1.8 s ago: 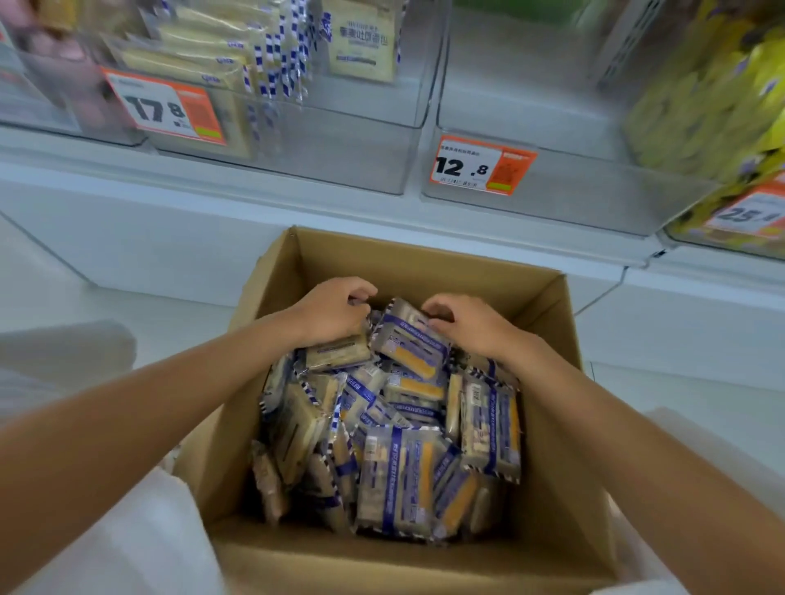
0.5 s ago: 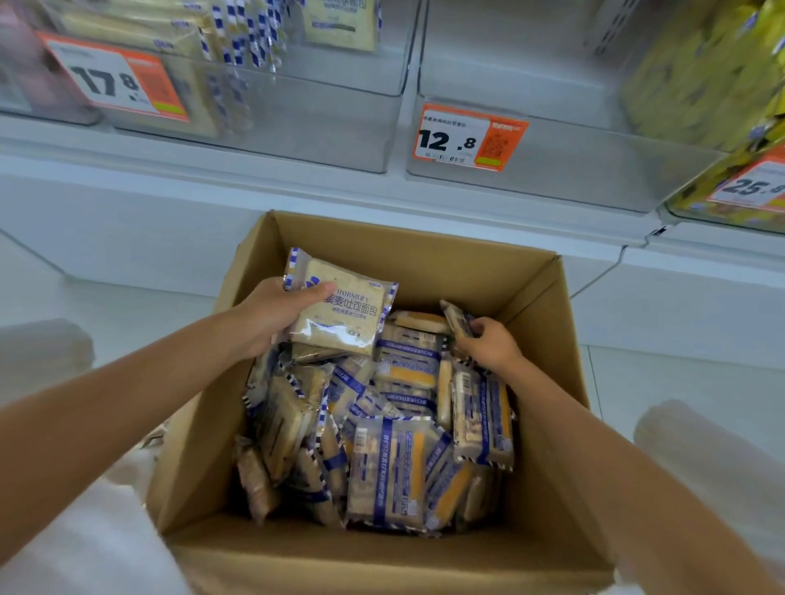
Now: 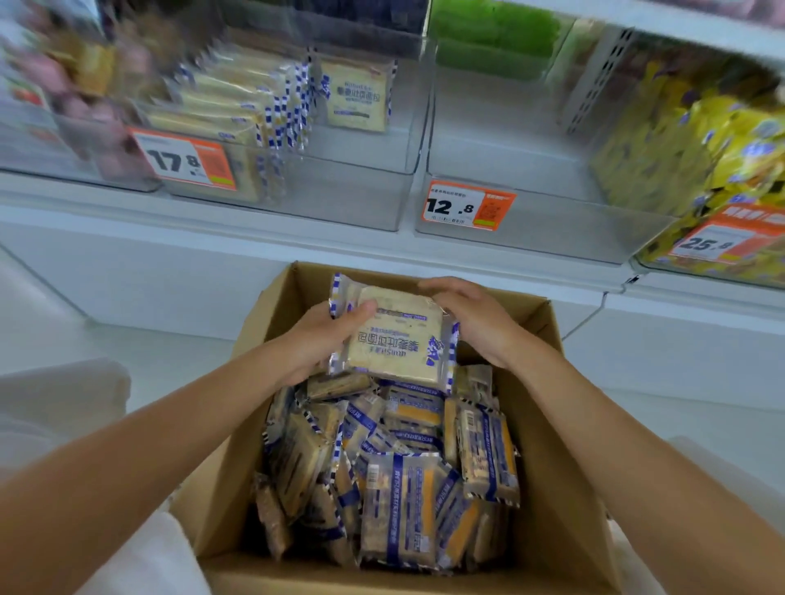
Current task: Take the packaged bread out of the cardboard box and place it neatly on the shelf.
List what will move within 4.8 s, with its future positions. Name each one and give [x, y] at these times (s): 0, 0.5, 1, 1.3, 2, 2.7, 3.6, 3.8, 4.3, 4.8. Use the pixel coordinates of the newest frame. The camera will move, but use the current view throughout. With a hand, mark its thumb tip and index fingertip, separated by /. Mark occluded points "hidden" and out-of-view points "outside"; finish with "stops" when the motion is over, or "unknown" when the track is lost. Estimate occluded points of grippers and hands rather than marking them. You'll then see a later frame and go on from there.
packaged bread slice: [356, 313] [315, 289] [297, 219] [326, 104] [357, 108] [343, 90] hidden hidden hidden hidden
packaged bread slice: [397, 336] [357, 254] [318, 223] [341, 96] [359, 112] [344, 109] stops
packaged bread slice: [415, 409] [415, 409] [415, 409] [415, 409] [415, 409] [415, 409] [415, 409] [413, 396] [405, 351] [399, 345]
left hand: [377, 305]/[380, 323] [342, 272]/[345, 282] [297, 182]/[318, 199] [230, 40]/[245, 73] [267, 91]/[267, 78] [266, 92]/[265, 77] [330, 308]/[326, 313] [345, 353]/[341, 353] [356, 356]/[351, 337] [397, 344]/[391, 342]
right hand: [435, 296]/[416, 289] [362, 278]/[369, 287] [280, 230]/[317, 172] [316, 112]/[368, 74] [358, 127]/[374, 63] [358, 121]/[363, 64] [414, 339]/[409, 326] [429, 397]/[429, 380] [427, 348]/[415, 350] [454, 412]/[472, 408]

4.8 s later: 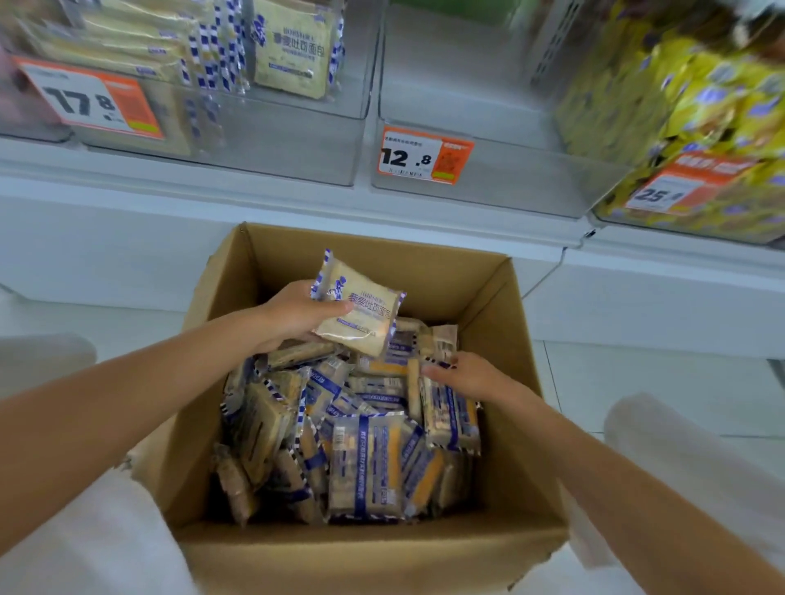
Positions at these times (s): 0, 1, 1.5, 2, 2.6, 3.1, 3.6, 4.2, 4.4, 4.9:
packaged bread slice: [358, 307] [277, 229] [212, 130] [227, 28] [286, 42] [281, 24] hidden hidden hidden hidden
packaged bread slice: [449, 411] [359, 222] [251, 134] outside [302, 64] [296, 65] [294, 59] stops
packaged bread slice: [299, 321] [299, 321] [299, 321] [299, 321] [299, 321] [299, 321] [299, 321] [297, 316] [318, 285] [220, 264]
packaged bread slice: [302, 355] [302, 355] [302, 355] [302, 355] [302, 355] [302, 355] [302, 355] [302, 355] [302, 355] [301, 337]
left hand: [357, 306]/[352, 305] [255, 196]/[301, 220] [241, 167]/[235, 135] outside [196, 41]/[195, 9] [197, 38]/[196, 9] [263, 149]/[249, 136] [271, 292]/[270, 280] [273, 260]/[253, 226] [210, 245]/[202, 245]
right hand: [418, 371]/[436, 367] [380, 224]/[404, 191] [263, 174]/outside [247, 38]/outside [299, 85]/[302, 19] [286, 97]/[286, 3] [316, 144]/[305, 122] [318, 316]/[314, 305] [342, 254]/[335, 265] [319, 319]/[334, 330]

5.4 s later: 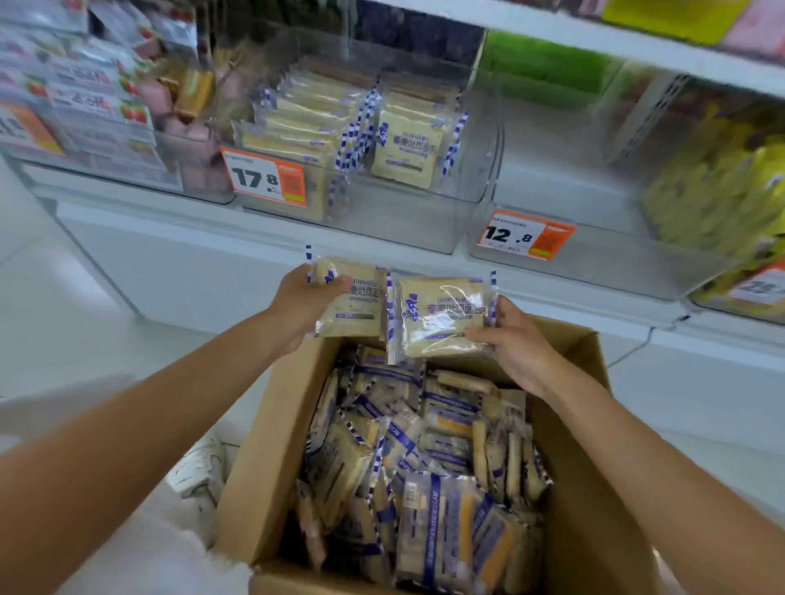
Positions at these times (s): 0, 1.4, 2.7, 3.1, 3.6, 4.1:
packaged bread slice: [350, 298] [390, 141] hidden hidden hidden hidden
packaged bread slice: [442, 317] [392, 171] [398, 163] stops
packaged bread slice: [386, 390] hidden [383, 392] [408, 354] [446, 371] [440, 375]
left hand: [351, 273]/[339, 276] [346, 138]/[341, 118] [378, 360]/[374, 355] [431, 387]/[425, 365] [430, 375]/[421, 365] [445, 340]/[413, 293]
right hand: [464, 337]/[467, 307] [389, 179]/[417, 103] [400, 392]/[414, 391] [445, 327]/[426, 351] [463, 367]/[466, 364] [466, 353]/[465, 340]

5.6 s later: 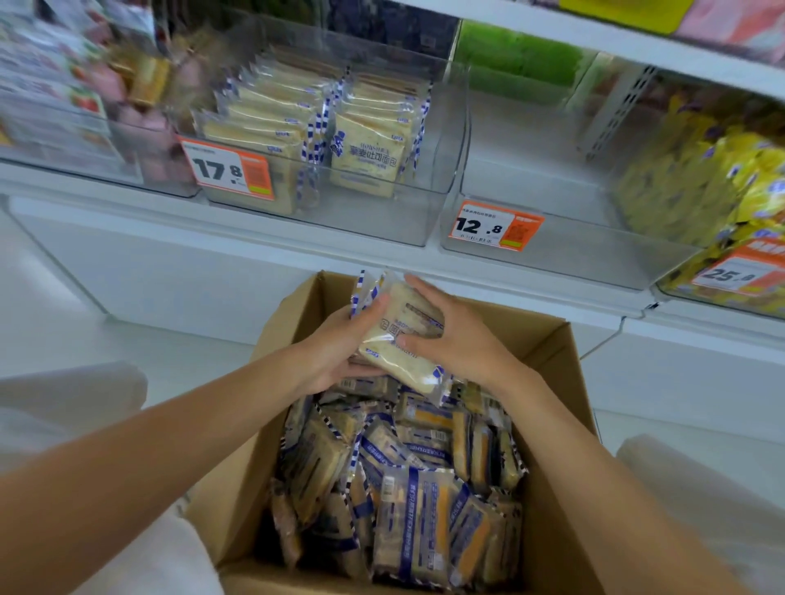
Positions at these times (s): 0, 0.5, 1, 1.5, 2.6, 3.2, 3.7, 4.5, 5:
packaged bread slice: [378, 313] [360, 289] [367, 92] [372, 137] hidden hidden hidden hidden hidden
packaged bread slice: [407, 337] [392, 271] [373, 132] [368, 165] stops
packaged bread slice: [461, 444] [461, 444] hidden hidden [467, 437] [462, 380] [403, 376] [381, 298] [341, 45]
packaged bread slice: hidden hidden hidden hidden [484, 455] [484, 455] [476, 454] [426, 335] [369, 78]
left hand: [388, 296]/[400, 315] [336, 243]/[384, 262] [353, 115]/[340, 121] [338, 147]/[345, 121] [386, 363]/[386, 356] [434, 374]/[434, 359] [384, 388]/[380, 370] [400, 285]/[400, 290] [354, 69]/[351, 100]
right hand: [397, 341]/[407, 272] [415, 252]/[433, 279] [376, 123]/[416, 95] [369, 183]/[406, 129] [458, 411]/[473, 401] [456, 352]/[445, 344] [451, 452]/[458, 420] [422, 291]/[403, 264] [379, 119]/[393, 41]

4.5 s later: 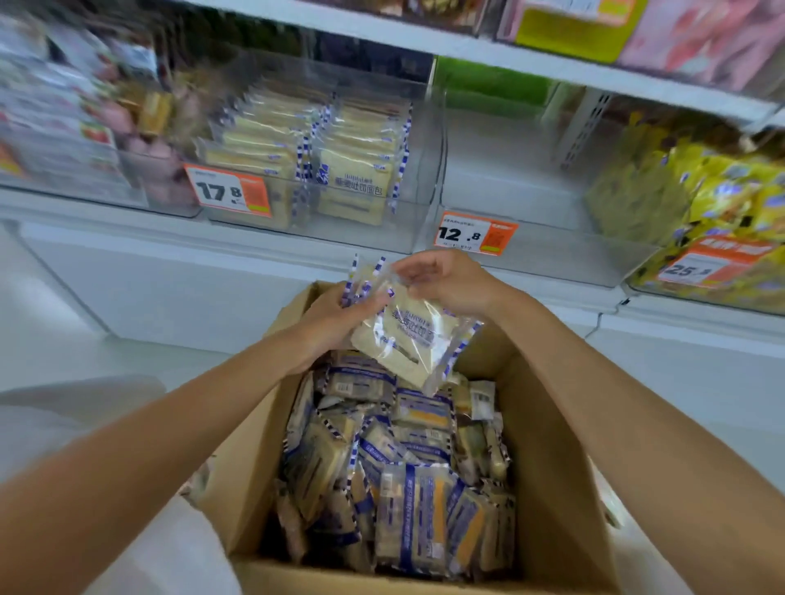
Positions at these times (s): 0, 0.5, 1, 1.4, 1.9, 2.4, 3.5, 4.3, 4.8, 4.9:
packaged bread slice: [370, 301] [307, 61] [327, 154] hidden hidden hidden hidden hidden hidden hidden
packaged bread slice: [413, 334] [356, 113] [346, 206] stops
packaged bread slice: [423, 409] [423, 409] [423, 409] [423, 409] [418, 403] [420, 382] [368, 340] [362, 260] [402, 130] [417, 122]
packaged bread slice: hidden hidden hidden hidden hidden hidden [390, 342] [378, 268] [419, 119] [428, 117]
left hand: [389, 290]/[389, 295] [339, 102]/[338, 127] [322, 171]/[325, 145] [350, 232]/[353, 227] [360, 383]/[363, 380] [410, 385]/[397, 347] [376, 319]/[387, 339] [355, 263]/[374, 229] [361, 159]/[363, 134] [362, 159]/[364, 136]
right hand: [409, 295]/[391, 271] [363, 144]/[373, 76] [344, 166]/[371, 155] [389, 243]/[387, 228] [422, 422]/[426, 394] [429, 361]/[431, 381] [411, 378]/[392, 352] [358, 281]/[362, 235] [394, 134]/[420, 103] [406, 133]/[433, 98]

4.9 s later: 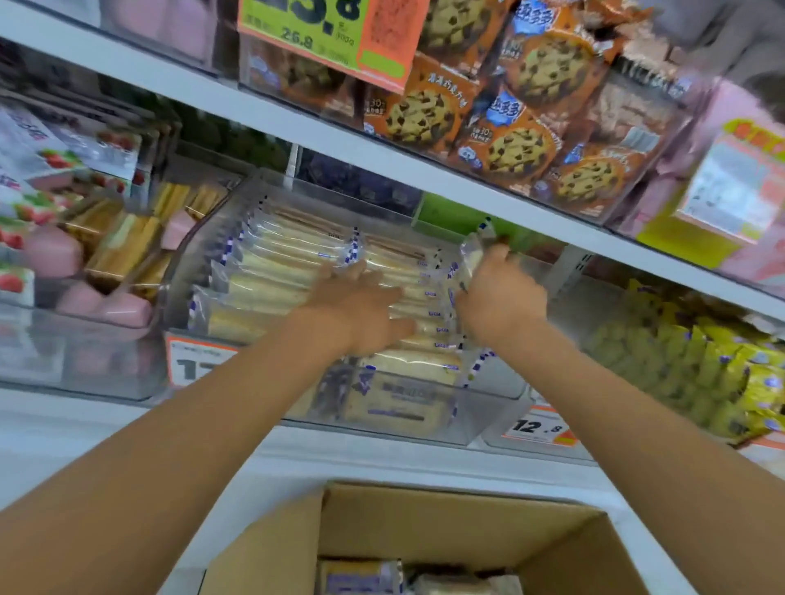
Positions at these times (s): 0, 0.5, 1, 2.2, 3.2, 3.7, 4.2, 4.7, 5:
packaged bread slice: [472, 280] [458, 291] [458, 308] [457, 309] [457, 309] hidden hidden hidden hidden
packaged bread slice: [478, 272] [466, 291] [468, 308] [473, 310] [473, 310] hidden hidden hidden hidden
packaged bread slice: [456, 589] [456, 589] [456, 589] [456, 589] outside outside outside outside [417, 587]
left hand: [418, 322]/[405, 285] [419, 319]/[407, 282] [420, 319]/[407, 284] outside outside outside outside outside outside
right hand: [465, 292]/[496, 259] [445, 252]/[474, 239] [422, 243]/[441, 247] outside outside outside/[500, 594] outside outside outside

